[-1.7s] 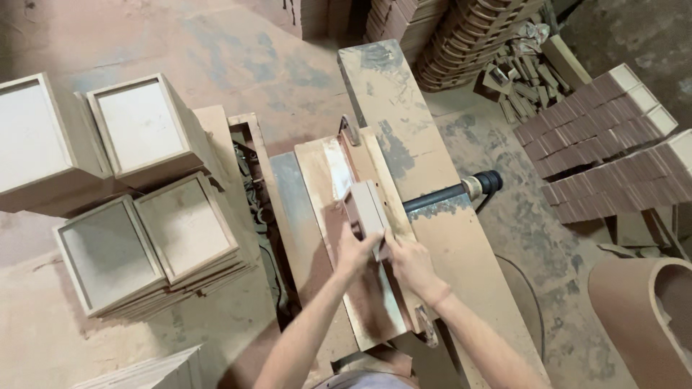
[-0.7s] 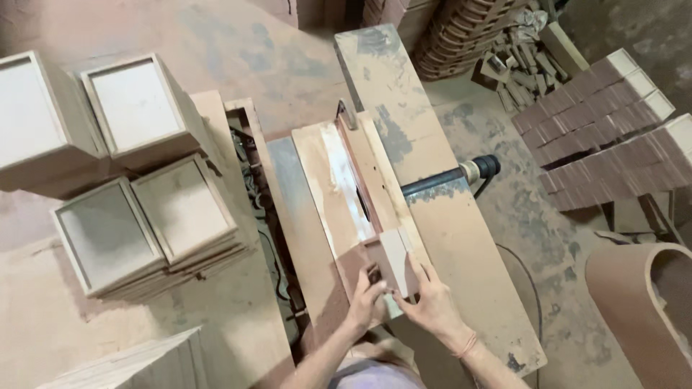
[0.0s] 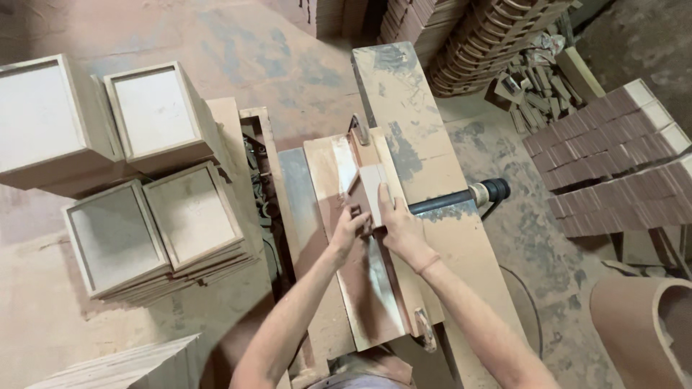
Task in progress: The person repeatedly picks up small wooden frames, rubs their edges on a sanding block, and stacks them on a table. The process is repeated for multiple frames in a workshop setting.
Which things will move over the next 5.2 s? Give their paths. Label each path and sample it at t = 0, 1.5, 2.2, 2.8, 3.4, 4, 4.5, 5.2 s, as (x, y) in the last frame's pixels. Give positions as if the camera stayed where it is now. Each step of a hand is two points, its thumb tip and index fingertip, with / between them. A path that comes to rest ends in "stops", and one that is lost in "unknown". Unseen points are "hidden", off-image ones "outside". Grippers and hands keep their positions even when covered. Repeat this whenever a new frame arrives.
wooden box frame: (369, 197) outside outside outside hidden hidden hidden hidden
wooden box frame: (35, 119) (35, 119) (25, 114) (111, 162) (366, 298) (378, 236) (352, 159) (393, 287)
shallow wooden lid: hidden (101, 226) (116, 235) stops
right hand: (385, 231)/(384, 182) (147, 263)/(122, 261) (72, 187)/(31, 170) (165, 197)/(147, 196) (380, 357)/(391, 306) (382, 276)/(396, 239) (351, 188)/(366, 153) (393, 315)/(414, 268)

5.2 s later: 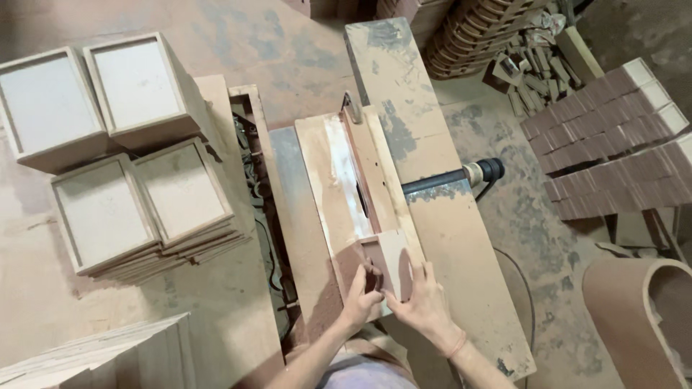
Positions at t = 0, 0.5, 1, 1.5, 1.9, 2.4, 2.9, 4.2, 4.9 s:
wooden box frame: (387, 266) (367, 194) (353, 137) (391, 278) (378, 245) (355, 169) (363, 166) (355, 153) (277, 172)
left hand: (381, 297)/(376, 270) (358, 229)/(360, 210) (342, 159)/(346, 151) (397, 297)/(386, 272) (386, 262)/(372, 240) (364, 183)/(354, 177) (367, 212)/(369, 206) (353, 158)/(350, 163) (258, 192)/(259, 181)
right hand: (387, 293)/(409, 246) (365, 221)/(383, 171) (347, 157)/(381, 114) (389, 320)/(412, 299) (404, 288)/(397, 260) (379, 204)/(371, 183) (367, 196)/(395, 148) (374, 183)/(368, 138) (350, 181)/(353, 170)

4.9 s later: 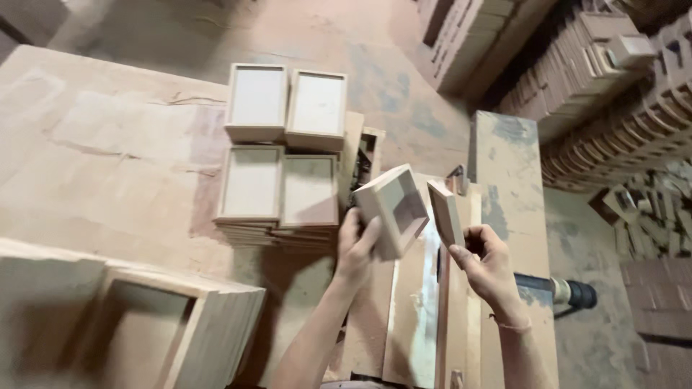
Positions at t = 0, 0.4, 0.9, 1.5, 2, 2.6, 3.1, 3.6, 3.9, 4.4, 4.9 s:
wooden box frame: (393, 211) (282, 318) outside (109, 362) (92, 361) stops
wooden box frame: (318, 105) (318, 105) (318, 105) (316, 101) (370, 248) (441, 335) (450, 248) (461, 223) (456, 331) (456, 286) (462, 212)
shallow wooden lid: (446, 219) (336, 187) (299, 181) (305, 192) stops
left hand: (375, 220)/(377, 212) (279, 335)/(250, 299) outside outside (337, 292)/(346, 277) (444, 364)/(430, 356) (447, 273)/(438, 268) (456, 252)/(457, 235) (437, 372)/(438, 350) (435, 307)/(442, 291) (449, 220)/(451, 214)
right hand: (453, 245)/(458, 237) (354, 231)/(346, 220) (306, 228)/(305, 214) (325, 134)/(318, 123) (396, 298)/(391, 289) (432, 374)/(465, 338) (441, 278)/(469, 248) (461, 238)/(500, 206) (446, 355)/(482, 321) (443, 310)/(482, 270) (447, 232)/(491, 197)

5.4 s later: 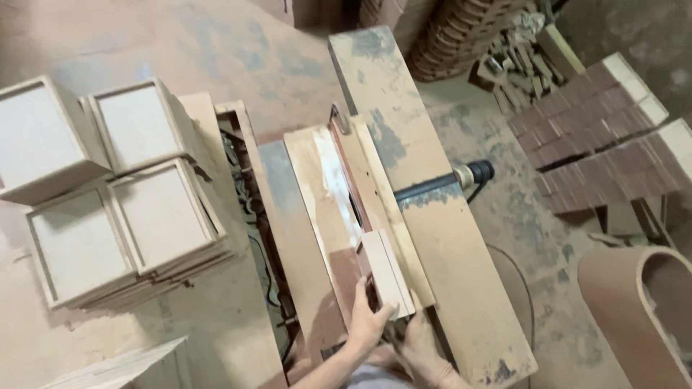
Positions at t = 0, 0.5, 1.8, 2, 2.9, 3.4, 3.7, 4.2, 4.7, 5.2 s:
wooden box frame: (385, 273) (368, 234) (385, 280) (375, 256) (345, 147) (165, 174) outside outside outside outside
wooden box frame: (32, 135) (32, 135) (32, 135) (32, 135) (32, 135) (32, 135) (32, 135) (32, 135) (13, 129) (106, 140)
shallow wooden lid: hidden hidden hidden hidden hidden (304, 116) (119, 200) (68, 234) (68, 240) (68, 240)
left hand: (395, 303)/(375, 273) (375, 260)/(360, 245) (380, 302)/(377, 277) (372, 277)/(369, 260) (349, 146)/(334, 134) (137, 256)/(37, 232) outside outside outside (202, 331)/(205, 302)
right hand: (387, 329)/(411, 293) (397, 278)/(385, 252) (397, 319)/(402, 264) (400, 287)/(390, 238) (349, 157)/(352, 144) (311, 162)/(308, 142) (175, 261)/(145, 246) (112, 276)/(78, 273) (39, 168)/(22, 149) (167, 173)/(148, 167)

